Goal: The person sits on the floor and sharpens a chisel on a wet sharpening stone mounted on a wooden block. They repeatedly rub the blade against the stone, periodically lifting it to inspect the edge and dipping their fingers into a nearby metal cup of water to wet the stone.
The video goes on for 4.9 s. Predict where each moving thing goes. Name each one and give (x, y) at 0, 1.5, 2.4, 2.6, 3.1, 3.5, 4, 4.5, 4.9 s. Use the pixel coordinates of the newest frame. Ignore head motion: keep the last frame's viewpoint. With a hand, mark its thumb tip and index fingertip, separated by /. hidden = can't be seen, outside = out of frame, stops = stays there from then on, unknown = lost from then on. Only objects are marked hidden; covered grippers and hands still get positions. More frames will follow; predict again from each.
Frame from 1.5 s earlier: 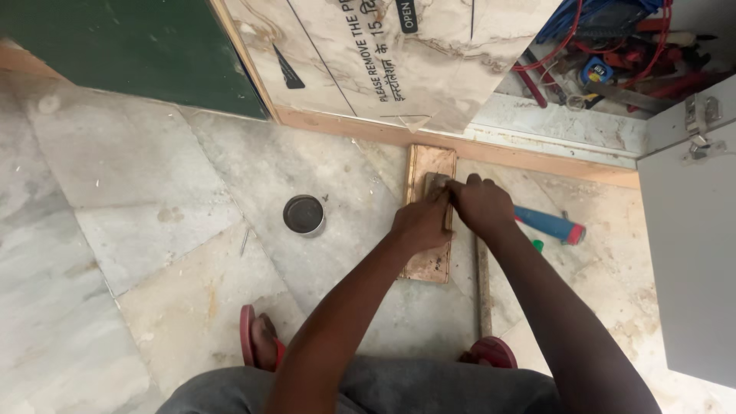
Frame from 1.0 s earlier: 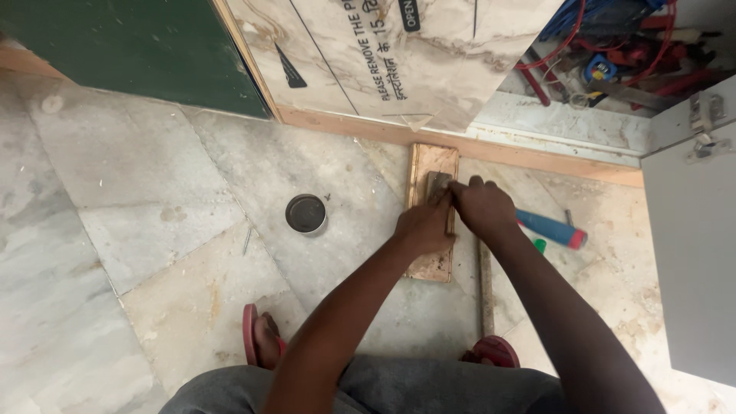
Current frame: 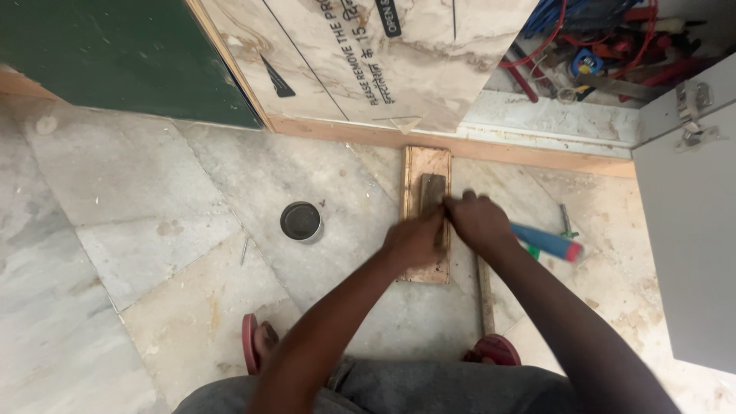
chisel with blue and red handle: (508, 229) (518, 251) (512, 260) (508, 238) (507, 247) (514, 269) (512, 264) (513, 258) (505, 217)
left hand: (444, 254)/(442, 212) (454, 272)/(447, 222) (451, 284)/(450, 226) (450, 263)/(443, 213) (447, 271)/(444, 219) (444, 294)/(442, 240) (443, 286)/(442, 234) (444, 280)/(442, 229) (437, 244)/(433, 196)
right hand: (451, 212)/(448, 206) (457, 226)/(453, 217) (453, 238)/(451, 230) (454, 220)/(451, 213) (454, 226)/(449, 218) (454, 246)/(448, 233) (456, 242)/(448, 228) (454, 235)/(447, 222) (450, 201)/(448, 192)

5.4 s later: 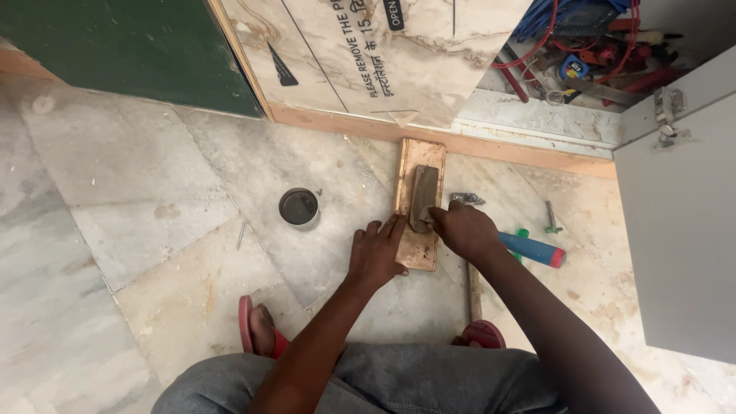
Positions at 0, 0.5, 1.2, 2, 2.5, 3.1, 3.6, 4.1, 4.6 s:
chisel with blue and red handle: (497, 238) (500, 234) (496, 212) (500, 225) (497, 216) (499, 232) (500, 236) (500, 242) (500, 244)
left hand: (403, 276)/(401, 216) (407, 258)/(410, 196) (422, 240)/(411, 187) (417, 234)/(408, 181) (426, 253)/(427, 212) (426, 253)/(429, 219) (429, 261)/(428, 233) (445, 256)/(429, 243) (434, 243)/(428, 237)
right hand: (434, 225)/(432, 212) (435, 225)/(431, 213) (431, 202)/(435, 193) (434, 221)/(433, 211) (432, 215)/(430, 206) (435, 222)/(432, 211) (435, 226)/(433, 216) (441, 238)/(434, 222) (440, 237)/(434, 220)

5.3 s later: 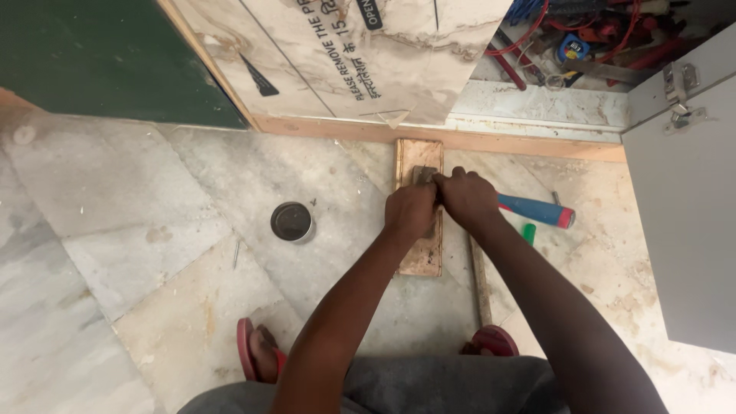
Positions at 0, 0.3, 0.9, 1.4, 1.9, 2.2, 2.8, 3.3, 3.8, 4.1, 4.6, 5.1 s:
chisel with blue and red handle: (498, 200) (505, 243) (506, 228) (512, 230) (514, 240) (502, 214) (508, 238) (507, 227) (508, 223) (502, 210) stops
left hand: (435, 203)/(430, 201) (432, 248)/(429, 243) (432, 222)/(431, 224) (444, 248)/(435, 222) (442, 263)/(437, 233) (440, 237)/(433, 219) (439, 264)/(436, 229) (444, 251)/(437, 224) (444, 251)/(439, 219) (443, 234)/(436, 203) (437, 240)/(434, 210) (432, 236)/(432, 208)
right hand: (440, 195)/(437, 181) (441, 238)/(435, 223) (442, 215)/(439, 199) (448, 218)/(445, 207) (451, 228)/(446, 216) (446, 204)/(445, 200) (449, 228)/(441, 220) (448, 217)/(444, 210) (446, 214)/(445, 207) (449, 198)/(446, 193) (444, 204)/(441, 197) (441, 205)/(437, 196)

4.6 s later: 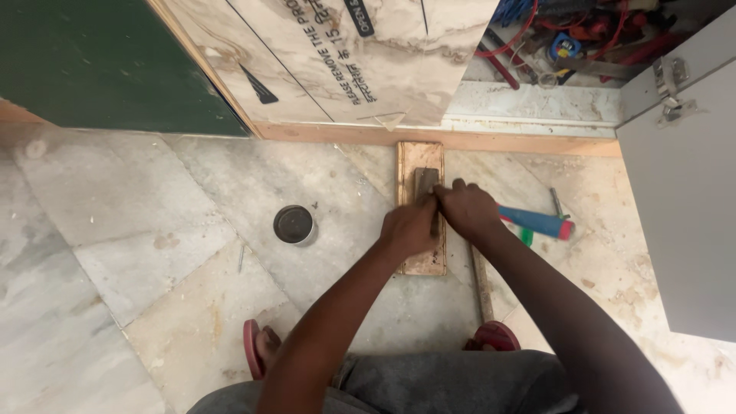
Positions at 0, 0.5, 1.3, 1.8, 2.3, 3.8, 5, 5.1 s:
chisel with blue and red handle: (500, 212) (500, 209) (502, 215) (519, 214) hidden (502, 215) (517, 206) (516, 202)
left hand: (436, 235)/(432, 207) (431, 232)/(430, 205) (437, 242)/(432, 216) (424, 222)/(419, 196) (316, 327)/(306, 314) (441, 238)/(436, 211) (444, 241)/(443, 194) (444, 237)/(442, 191)
right hand: (442, 200)/(439, 193) (439, 201)/(436, 192) (436, 207)/(439, 203) (450, 210)/(452, 197) (317, 260)/(312, 246) (444, 206)/(440, 197) (454, 198)/(449, 187) (452, 194)/(448, 182)

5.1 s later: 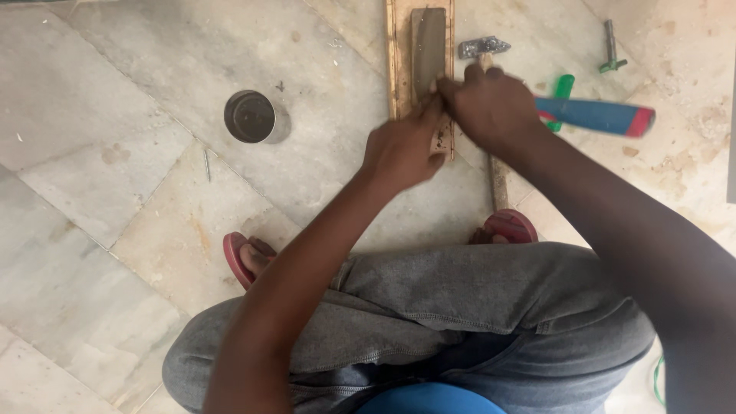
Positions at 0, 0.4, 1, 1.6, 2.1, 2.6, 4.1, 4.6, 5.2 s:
chisel with blue and red handle: (537, 106) (546, 116) (542, 124) (437, 179) (384, 256) (383, 263) (396, 271) (397, 278) (398, 282)
left hand: (438, 158)/(435, 95) (446, 161)/(445, 100) (439, 169)/(437, 104) (374, 171)/(358, 132) (349, 228)/(353, 220) (340, 223)/(354, 219) (321, 241)/(369, 200) (287, 280)/(379, 216) (277, 274)/(383, 213)
right hand: (449, 99)/(445, 80) (459, 109)/(454, 89) (450, 114)/(449, 95) (438, 99)/(415, 107) (406, 189)/(367, 188) (409, 207)/(368, 202) (418, 215)/(377, 212) (426, 212)/(380, 212) (416, 218)/(381, 219)

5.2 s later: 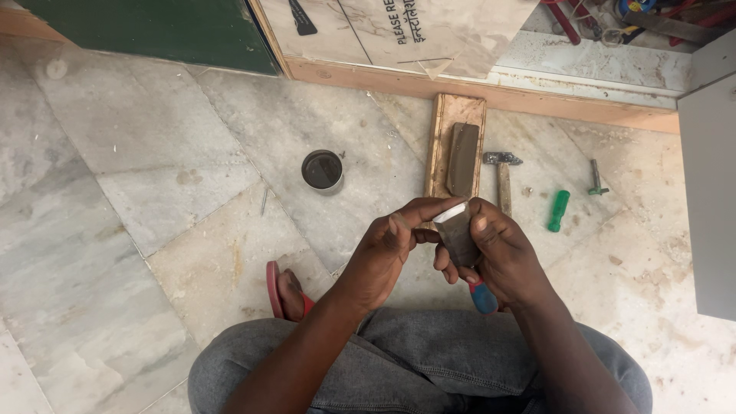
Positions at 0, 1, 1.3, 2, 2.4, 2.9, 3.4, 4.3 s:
chisel with blue and red handle: (466, 261) (470, 264) (546, 242) (567, 241) (543, 235) (523, 239) (496, 259) (388, 155)
left hand: (392, 218)/(459, 205) (387, 211)/(466, 209) (441, 229)/(422, 184) (431, 262)/(427, 233) (437, 231)/(420, 227) (430, 233)/(419, 232) (427, 294)/(415, 275) (424, 244)/(408, 231)
right hand: (483, 213)/(446, 221) (484, 214)/(446, 224) (593, 182)/(548, 186) (601, 174)/(565, 182) (571, 169)/(536, 179) (537, 174)/(507, 183) (457, 213)/(463, 199) (340, 171)/(339, 170)

